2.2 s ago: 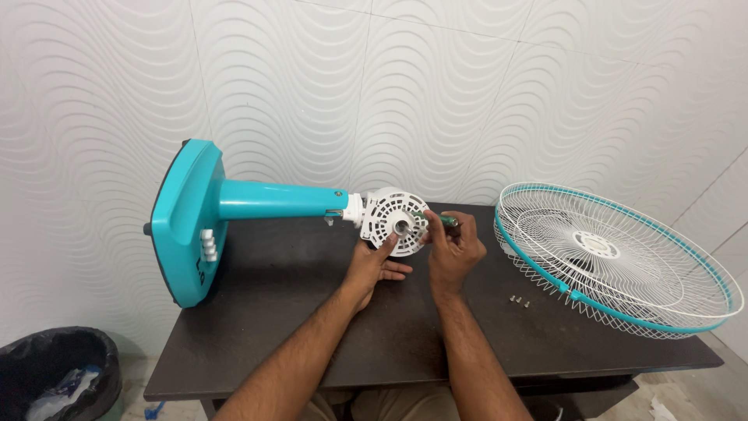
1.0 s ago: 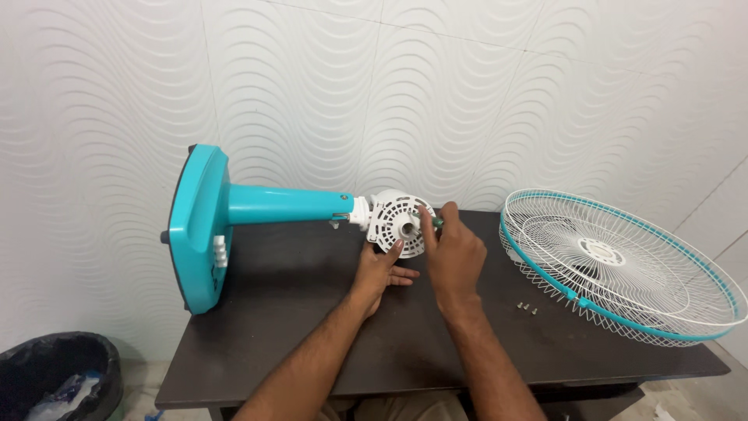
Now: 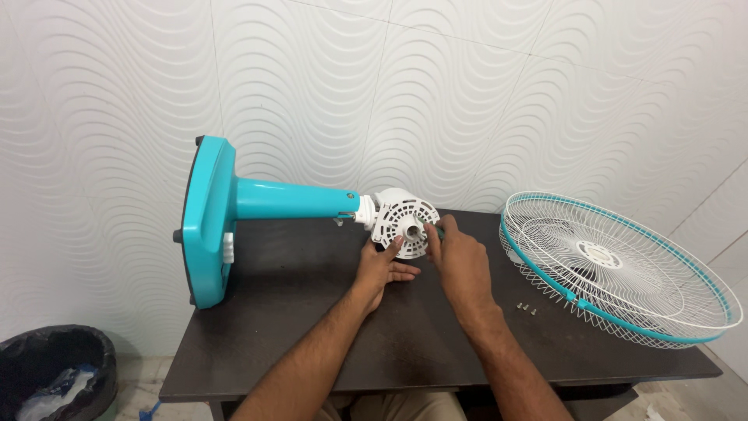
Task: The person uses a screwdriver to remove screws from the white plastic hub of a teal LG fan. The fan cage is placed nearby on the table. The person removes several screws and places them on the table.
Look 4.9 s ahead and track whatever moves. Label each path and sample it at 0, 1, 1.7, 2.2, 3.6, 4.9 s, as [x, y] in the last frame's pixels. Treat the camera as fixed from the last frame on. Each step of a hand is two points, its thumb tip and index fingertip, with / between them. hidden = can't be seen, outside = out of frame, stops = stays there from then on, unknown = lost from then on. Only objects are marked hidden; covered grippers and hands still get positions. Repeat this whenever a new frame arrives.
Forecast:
green-handled screwdriver: [439, 230] [447, 233] [445, 236] [434, 230] [441, 242] [440, 251]
left hand: [400, 236]/[399, 234] [398, 232]/[397, 231] [380, 216]/[408, 233] [382, 219]/[405, 234] [387, 218]/[405, 235] [393, 225]/[401, 234]
right hand: [427, 227]/[437, 234] [439, 226]/[435, 227] [433, 227]/[433, 226] [433, 232]/[432, 218] [435, 239]/[436, 236] [434, 248]/[435, 241]

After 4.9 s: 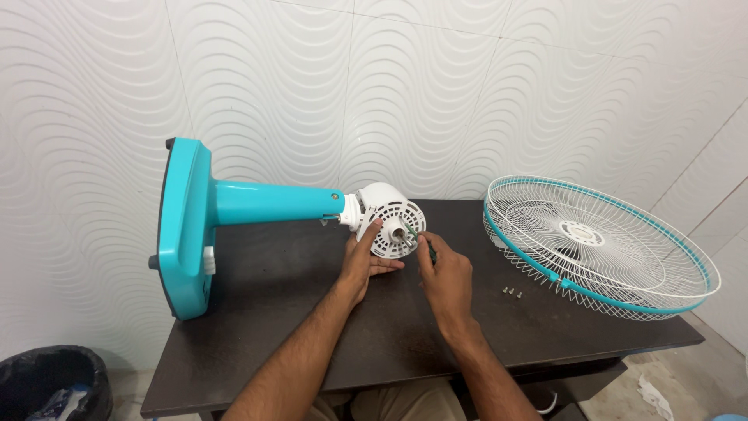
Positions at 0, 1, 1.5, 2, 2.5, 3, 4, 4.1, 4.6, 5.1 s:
green-handled screwdriver: [425, 243] [414, 230] [415, 228] [424, 237] [417, 230] [419, 234] [431, 227] [434, 221] [438, 241] [432, 238]
right hand: [420, 240]/[420, 234] [417, 237]/[422, 235] [418, 243]/[413, 223] [422, 237]/[426, 236] [421, 238]/[421, 224] [421, 229]/[422, 231] [436, 232]/[432, 235] [437, 230]/[433, 232] [426, 235]/[429, 229] [427, 237]/[428, 231]

